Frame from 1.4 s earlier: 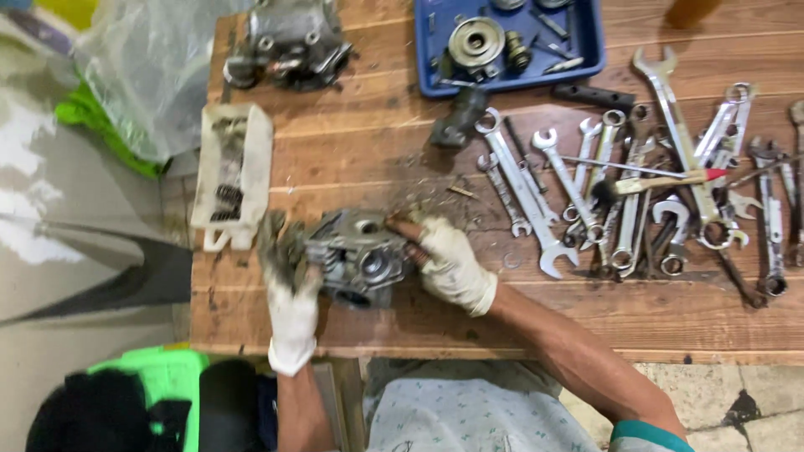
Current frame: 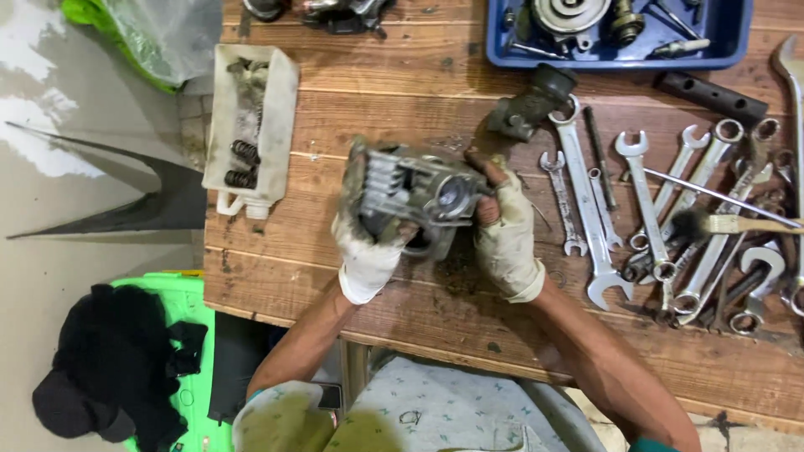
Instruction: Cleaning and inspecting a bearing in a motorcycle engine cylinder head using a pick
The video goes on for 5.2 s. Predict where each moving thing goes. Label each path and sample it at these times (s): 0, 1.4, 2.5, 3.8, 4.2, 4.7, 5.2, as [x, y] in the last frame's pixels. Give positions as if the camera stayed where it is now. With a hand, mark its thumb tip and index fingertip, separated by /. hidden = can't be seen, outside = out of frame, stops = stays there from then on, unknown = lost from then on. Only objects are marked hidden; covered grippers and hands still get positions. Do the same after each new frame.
grey metal cylinder head: [415, 198] [414, 194] [407, 188] [393, 198] [397, 201] [413, 202] [447, 212]
left hand: [423, 249]/[353, 180] [419, 227]/[360, 143] [384, 197]/[355, 175] [393, 215]/[387, 172] [400, 193]/[391, 171] [412, 193]/[413, 169] [465, 211]/[465, 173]
right hand: [483, 187]/[479, 156] [482, 192]/[478, 162] [483, 201]/[480, 172] [436, 251]/[440, 237] [440, 250]/[453, 242] [443, 268]/[469, 268] [477, 239]/[489, 207]

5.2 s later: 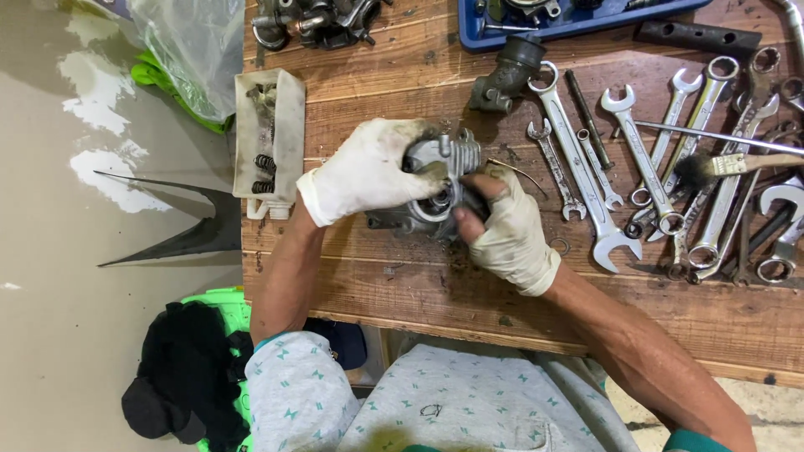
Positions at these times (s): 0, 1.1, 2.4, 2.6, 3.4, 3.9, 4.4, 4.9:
grey metal cylinder head: [427, 186] [413, 178] [397, 148] stops
left hand: [439, 180]/[437, 147] [400, 209]/[353, 169] [330, 113]/[354, 104] [332, 109]/[347, 106] [330, 115]/[357, 106] [333, 111]/[350, 104] [330, 113]/[336, 104] [218, 256]/[242, 224]
right hand: [463, 211]/[469, 177] [467, 195]/[465, 184] [513, 164]/[474, 191] [468, 204]/[456, 223] [432, 253]/[448, 258] [429, 258]/[448, 265] [429, 255]/[451, 261] [433, 250]/[451, 260]

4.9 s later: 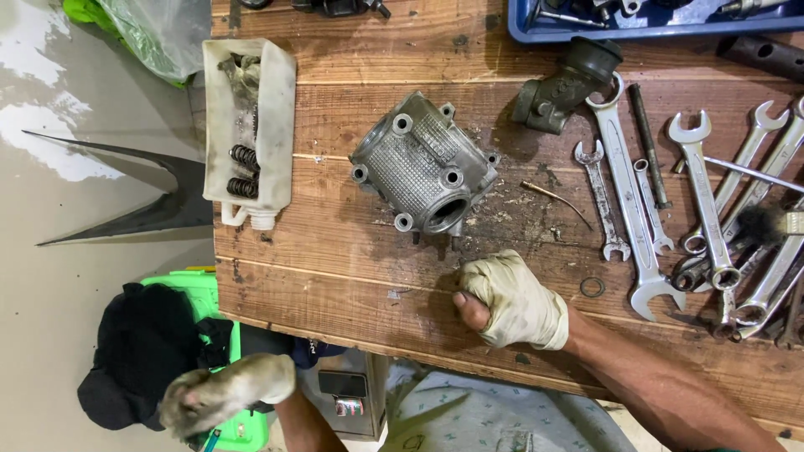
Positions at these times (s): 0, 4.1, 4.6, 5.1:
right hand: [457, 297]/[474, 305] [446, 283]/[474, 298] [444, 287]/[477, 301] [514, 225]/[521, 192]

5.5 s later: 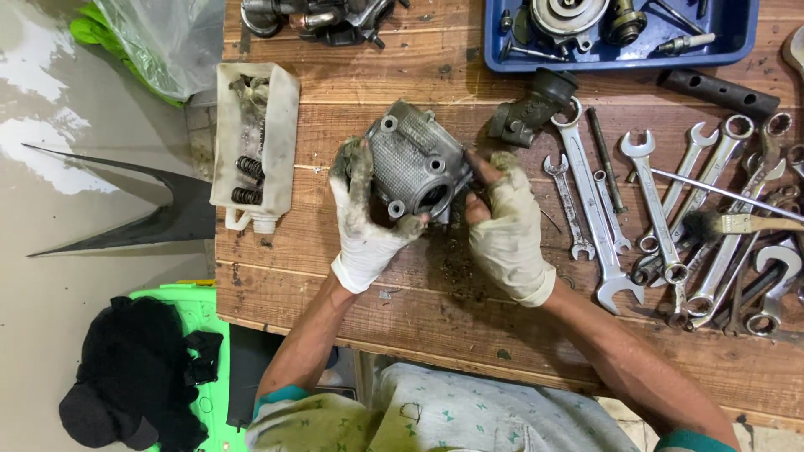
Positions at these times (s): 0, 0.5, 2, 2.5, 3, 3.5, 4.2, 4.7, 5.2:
grey metal cylinder head: [415, 163] [397, 133] [354, 166] [375, 153] [406, 149] [418, 137] [406, 157] [403, 144] [403, 144]
left hand: [428, 216]/[364, 149] [400, 153]/[331, 106] [314, 165]/[274, 120] [345, 174]/[296, 161] [394, 185]/[341, 167] [318, 172]/[352, 134] [345, 193]/[331, 178] [314, 169]/[329, 146] [302, 122]/[287, 87]
right hand: [476, 194]/[474, 155] [442, 178]/[475, 125] [348, 126]/[321, 86] [402, 165]/[410, 107] [438, 148]/[430, 94] outside outside outside outside

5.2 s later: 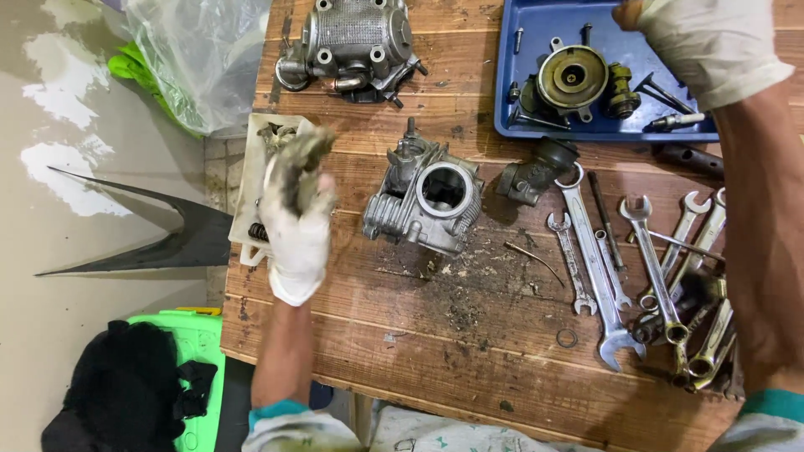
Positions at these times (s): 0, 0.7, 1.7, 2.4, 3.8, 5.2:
grey metal cylinder head: [423, 197] [437, 207] [426, 202] stops
round threaded metal cap: [614, 27] [617, 68] [463, 157] [427, 180] [402, 157] [512, 290]
left hand: [335, 179]/[323, 145] [459, 175]/[452, 163] [369, 163]/[412, 82] [384, 186]/[414, 105] [410, 207]/[383, 110] [507, 300]/[516, 264]
right hand: [622, 17]/[654, 22] [573, 106]/[625, 69] [436, 192]/[498, 50] [405, 225]/[423, 113] [409, 208]/[414, 106] [552, 261]/[553, 262]

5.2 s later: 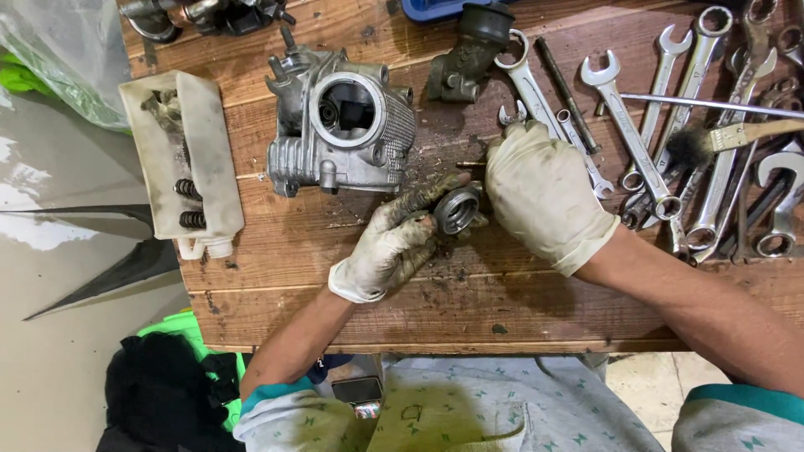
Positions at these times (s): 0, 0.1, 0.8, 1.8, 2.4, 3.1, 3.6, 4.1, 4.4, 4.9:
round threaded metal cap: [459, 210] [453, 212] [446, 213] [445, 226] [449, 232] [457, 231] [450, 232] [461, 232] [455, 237] [457, 227]
thin bent metal pick: [472, 164] [477, 153] [490, 176] [491, 197] [491, 211] [528, 196] [521, 232] [487, 248] [452, 246] hidden
left hand: [452, 223]/[458, 178] [448, 216]/[453, 181] [427, 201]/[460, 195] [440, 219]/[457, 209] [447, 227]/[460, 213] [450, 232]/[470, 219] [438, 223]/[463, 208] [454, 223]/[474, 202] [456, 225]/[480, 204] [444, 221]/[474, 209]
right hand: [508, 163]/[511, 164] [522, 158]/[522, 147] [477, 189]/[495, 164] [468, 202]/[481, 190] [473, 207]/[479, 203] [483, 201]/[501, 191] [501, 202]/[473, 192] [503, 225]/[472, 207] [488, 233]/[468, 217] [496, 199]/[501, 188]

